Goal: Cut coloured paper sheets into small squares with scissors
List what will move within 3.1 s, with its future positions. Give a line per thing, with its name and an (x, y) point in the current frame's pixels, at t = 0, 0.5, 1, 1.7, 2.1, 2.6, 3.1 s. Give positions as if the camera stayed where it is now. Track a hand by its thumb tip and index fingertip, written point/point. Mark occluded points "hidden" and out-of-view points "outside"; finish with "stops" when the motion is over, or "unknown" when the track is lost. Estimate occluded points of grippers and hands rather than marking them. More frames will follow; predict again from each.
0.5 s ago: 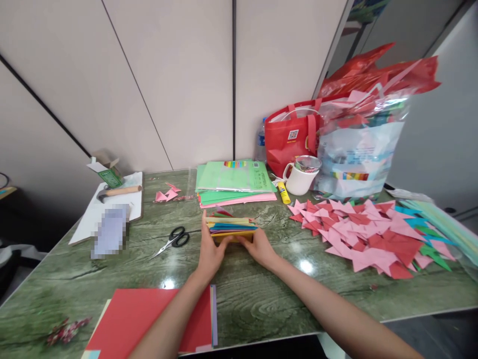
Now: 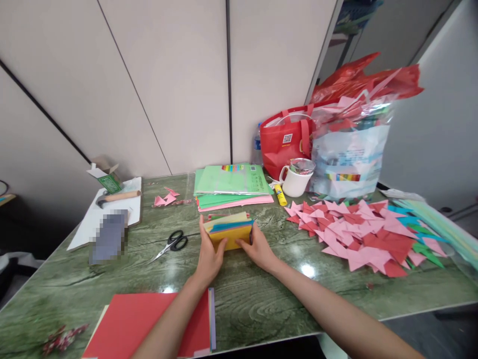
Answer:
yellow creased paper sheet: (231, 238) (229, 239) (228, 238) (234, 227) (231, 226) stops
black-handled scissors: (170, 244) (170, 244) (170, 244) (170, 244) (170, 244) (173, 245) (202, 223)
left hand: (224, 237)/(200, 216) (223, 236)/(205, 214) (222, 237)/(202, 214) (211, 233)/(198, 215) (194, 230)/(185, 216) (188, 241)/(192, 220) (200, 236)/(202, 214)
right hand: (238, 239)/(240, 223) (237, 242)/(235, 225) (236, 244)/(239, 221) (241, 236)/(247, 211) (233, 248)/(231, 223) (231, 251)/(227, 236) (244, 228)/(234, 224)

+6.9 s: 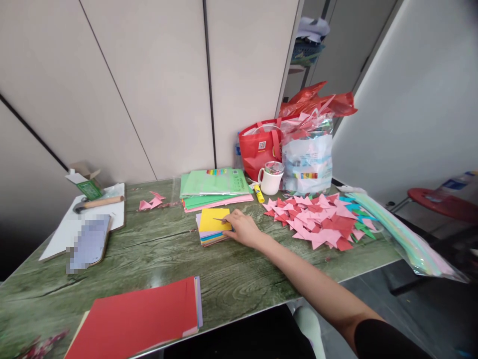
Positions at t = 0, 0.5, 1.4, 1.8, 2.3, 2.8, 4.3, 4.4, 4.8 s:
yellow creased paper sheet: (215, 219) (215, 218) (222, 213) (210, 235) (197, 208) (192, 201) (208, 210) stops
black-handled scissors: (225, 219) (241, 215) (244, 226) (231, 250) (250, 213) (246, 212) stops
right hand: (226, 234)/(224, 224) (232, 215)/(230, 213) (238, 224)/(231, 220) (228, 246)/(217, 246) (254, 204)/(250, 205) (247, 202)/(240, 202) (236, 212)/(236, 207) stops

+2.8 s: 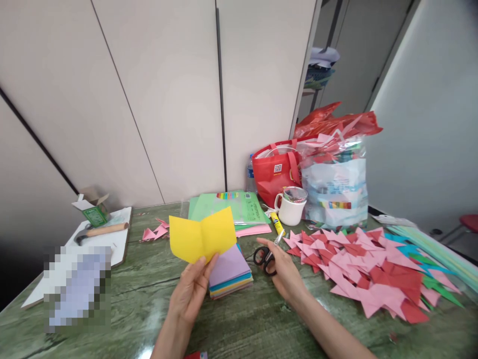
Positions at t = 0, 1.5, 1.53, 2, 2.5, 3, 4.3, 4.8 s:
yellow creased paper sheet: (202, 236) (220, 250) (221, 250) (221, 253) (211, 249) (202, 227) (207, 235) (216, 240)
black-handled scissors: (268, 254) (270, 256) (270, 256) (269, 258) (266, 248) (270, 247) (236, 291) (239, 286)
left hand: (205, 260)/(201, 248) (219, 262)/(212, 248) (219, 262)/(212, 247) (219, 264)/(210, 245) (208, 259)/(199, 242) (197, 236)/(184, 220) (204, 243)/(200, 230) (220, 247)/(217, 245)
right hand: (268, 241)/(259, 239) (256, 255)/(255, 245) (255, 255)/(255, 245) (254, 257)/(253, 249) (269, 245)/(268, 230) (267, 246)/(268, 231) (220, 309)/(221, 291) (226, 304)/(224, 287)

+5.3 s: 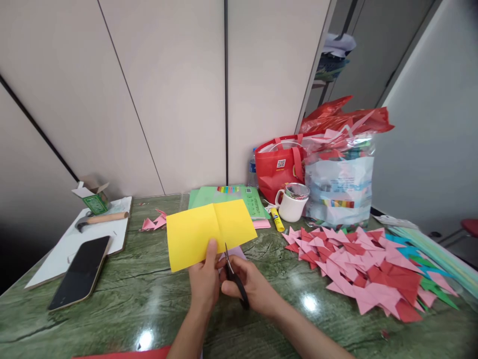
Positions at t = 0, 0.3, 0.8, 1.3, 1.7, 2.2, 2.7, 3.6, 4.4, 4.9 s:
yellow creased paper sheet: (212, 233) (214, 236) (218, 237) (216, 236) (175, 208) (180, 231) (183, 216) (221, 231) (224, 234) (223, 235)
black-handled scissors: (235, 277) (237, 281) (238, 283) (238, 282) outside outside outside (245, 277) stops
stack of large paper sheets with red top: (146, 354) (146, 354) (146, 354) (146, 354) outside outside outside (147, 337) stops
left hand: (214, 241)/(212, 236) (217, 243)/(217, 241) (220, 245)/(219, 243) (218, 244)/(217, 241) (181, 214)/(165, 203) (184, 234)/(175, 226) (186, 221)/(173, 212) (228, 239)/(228, 244) stops
right hand: (222, 290)/(219, 275) (225, 295)/(223, 279) (225, 300)/(226, 280) (225, 292)/(227, 281) outside outside outside (230, 292)/(231, 274) (233, 290)/(235, 275) (233, 289)/(235, 275)

